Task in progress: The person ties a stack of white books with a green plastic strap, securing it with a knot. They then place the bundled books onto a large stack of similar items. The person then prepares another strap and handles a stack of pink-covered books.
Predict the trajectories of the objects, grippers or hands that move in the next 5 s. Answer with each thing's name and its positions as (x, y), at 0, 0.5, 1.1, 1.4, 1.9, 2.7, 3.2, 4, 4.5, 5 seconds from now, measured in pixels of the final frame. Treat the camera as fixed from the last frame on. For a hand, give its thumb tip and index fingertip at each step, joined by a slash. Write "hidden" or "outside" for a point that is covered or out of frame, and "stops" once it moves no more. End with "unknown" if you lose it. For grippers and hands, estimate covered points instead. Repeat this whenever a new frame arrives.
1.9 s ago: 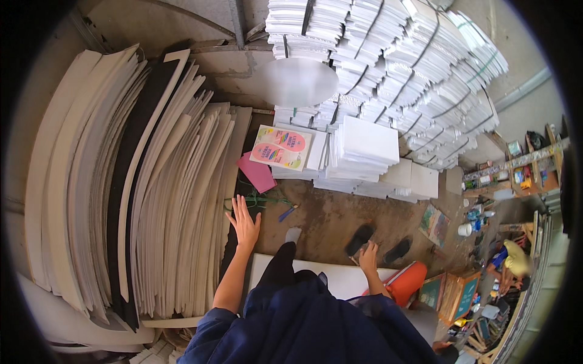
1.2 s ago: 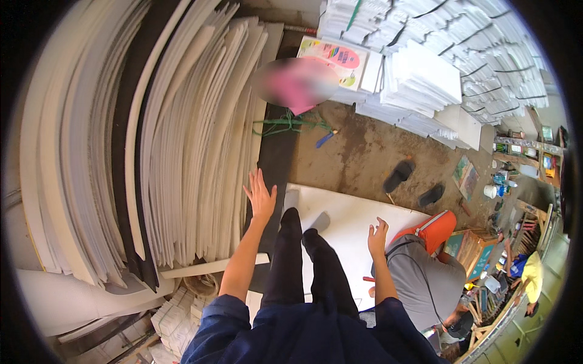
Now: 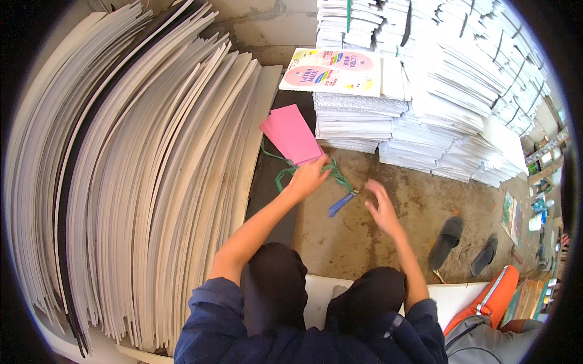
green plastic strap: (332, 170) (340, 167) (331, 181) (328, 175) (334, 212) (343, 200) (336, 204) (340, 196) (338, 204) (345, 208)
left hand: (328, 168)/(323, 163) (315, 169)/(304, 173) (327, 176)/(326, 173) (279, 154)/(277, 157) (227, 186)/(230, 190) (314, 213)/(319, 191) (307, 216)/(309, 207) (249, 171)/(248, 170) (202, 165)/(198, 176) (248, 174)/(237, 165)
right hand: (369, 201)/(370, 183) (420, 172)/(413, 162) (343, 190)/(344, 171) (385, 172)/(383, 177) (434, 224)/(434, 227) (371, 229)/(375, 218) (360, 235)/(366, 216) (427, 206)/(426, 205) (460, 213)/(459, 212) (419, 215)/(414, 215)

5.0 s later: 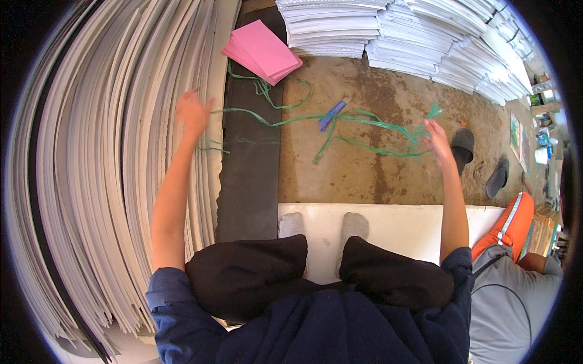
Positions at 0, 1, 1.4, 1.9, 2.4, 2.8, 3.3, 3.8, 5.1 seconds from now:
green plastic strap: (342, 117) (363, 109) (362, 108) (363, 116) (354, 109) (353, 114) (340, 123) (280, 118) (339, 92)
blue utility knife: (332, 115) (332, 115) (332, 115) (332, 115) (332, 115) (332, 115) (332, 115) (332, 115) (359, 127)
left hand: (218, 96)/(203, 90) (353, 110)/(347, 117) (350, 108)/(350, 120) (359, 117)/(358, 115) (351, 113)/(341, 110) (348, 117)/(340, 112) (334, 125)/(331, 121) (274, 114)/(277, 122) (338, 78)/(341, 81)
right hand: (432, 121)/(425, 122) (392, 110)/(391, 100) (367, 120)/(366, 105) (361, 124)/(361, 120) (355, 117)/(368, 98) (351, 121)/(365, 100) (360, 124)/(360, 99) (351, 116)/(353, 117) (363, 110)/(348, 99)

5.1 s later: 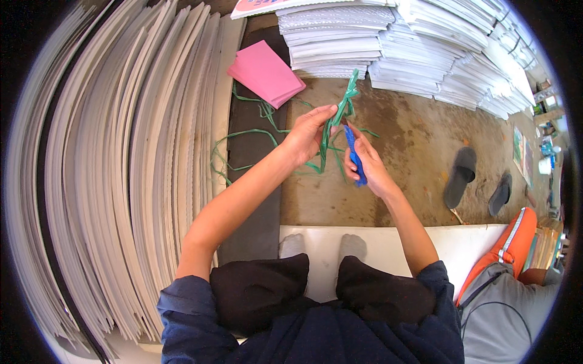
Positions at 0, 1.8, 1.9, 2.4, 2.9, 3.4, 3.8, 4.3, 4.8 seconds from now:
green plastic strap: (334, 121) (324, 142) (324, 145) (321, 164) (313, 172) (292, 147) (307, 138) (308, 120) (326, 132)
blue utility knife: (354, 155) (341, 151) (341, 153) (339, 164) (340, 172) (357, 152) (353, 147) (349, 152) (344, 160)
left hand: (333, 107)/(336, 109) (324, 148)/(320, 149) (323, 149)/(320, 150) (321, 162)/(318, 163) (313, 162)/(310, 164) (297, 132)/(301, 143) (298, 126)/(303, 139) (303, 121)/(310, 133) (323, 130)/(326, 144)
right hand: (358, 139)/(344, 127) (337, 155)/(349, 154) (337, 157)/(349, 156) (335, 167)/(347, 170) (336, 176)/(344, 172) (356, 160)/(353, 160) (357, 154)/(360, 160) (357, 153)/(348, 158) (347, 147)/(327, 142)

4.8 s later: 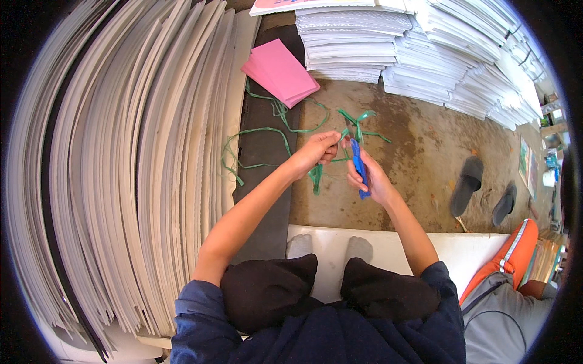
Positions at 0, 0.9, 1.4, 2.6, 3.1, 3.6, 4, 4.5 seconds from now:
green plastic strap: (343, 135) (326, 154) (322, 166) (326, 132) (378, 41) (297, 60) (301, 87) (251, 112)
blue utility knife: (359, 164) (344, 165) (368, 179) (310, 133) stops
left hand: (339, 133)/(342, 147) (334, 158)/(327, 166) (329, 162)/(326, 167) (323, 138)/(329, 143) (244, 68)/(248, 75) (274, 34)/(291, 48) (290, 56)/(306, 71) (202, 79)/(206, 79)
right hand: (363, 152)/(343, 145) (344, 169)/(355, 171) (360, 166)/(361, 174) (334, 129)/(329, 115) (530, 87)/(534, 85) (407, 60)/(423, 33) (352, 77)/(340, 55) (450, 120)/(447, 118)

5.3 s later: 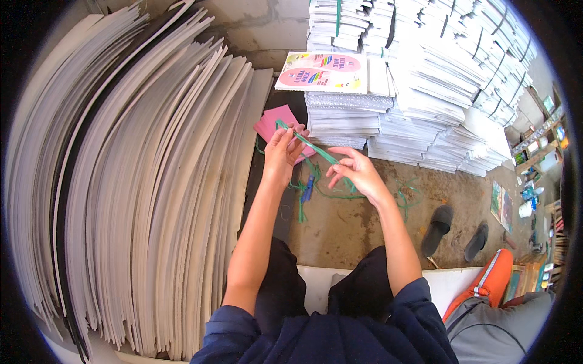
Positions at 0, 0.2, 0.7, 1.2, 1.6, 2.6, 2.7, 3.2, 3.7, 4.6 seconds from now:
green plastic strap: (314, 148) (319, 156) (339, 150) (367, 167) (352, 164) (348, 163) (355, 169) (324, 155) (361, 170) (335, 162)
left hand: (288, 126)/(293, 122) (262, 128)/(271, 124) (337, 177)/(336, 189) (327, 159)/(323, 153) (350, 160)/(347, 153) (309, 142)/(297, 130) (341, 162)/(341, 157) (223, 147)/(232, 152) (354, 175)/(349, 171) (331, 160)/(322, 167)
right hand: (337, 167)/(332, 151) (373, 179)/(369, 168) (358, 143)/(349, 136) (361, 150)/(356, 137) (345, 170)/(346, 151) (362, 161)/(365, 153) (356, 162)/(358, 154) (396, 158)/(398, 156) (368, 160)/(372, 157) (357, 171)/(368, 139)

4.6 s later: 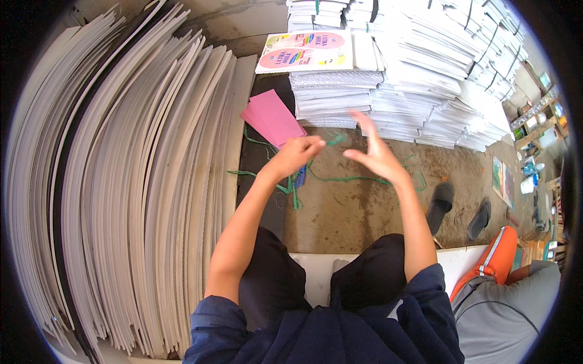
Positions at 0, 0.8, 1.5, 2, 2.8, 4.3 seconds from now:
green plastic strap: (323, 144) (329, 143) (330, 143) (309, 150) (335, 135) (341, 143)
left hand: (319, 142)/(310, 151) (319, 140)/(309, 149) (302, 141)/(295, 122) (320, 133)/(311, 144) (332, 134)/(334, 139) (336, 147)/(336, 151)
right hand: (347, 152)/(357, 117) (338, 153)/(341, 124) (360, 144)/(366, 158) (394, 136)/(395, 140) (356, 147)/(359, 149) (353, 145)/(350, 125)

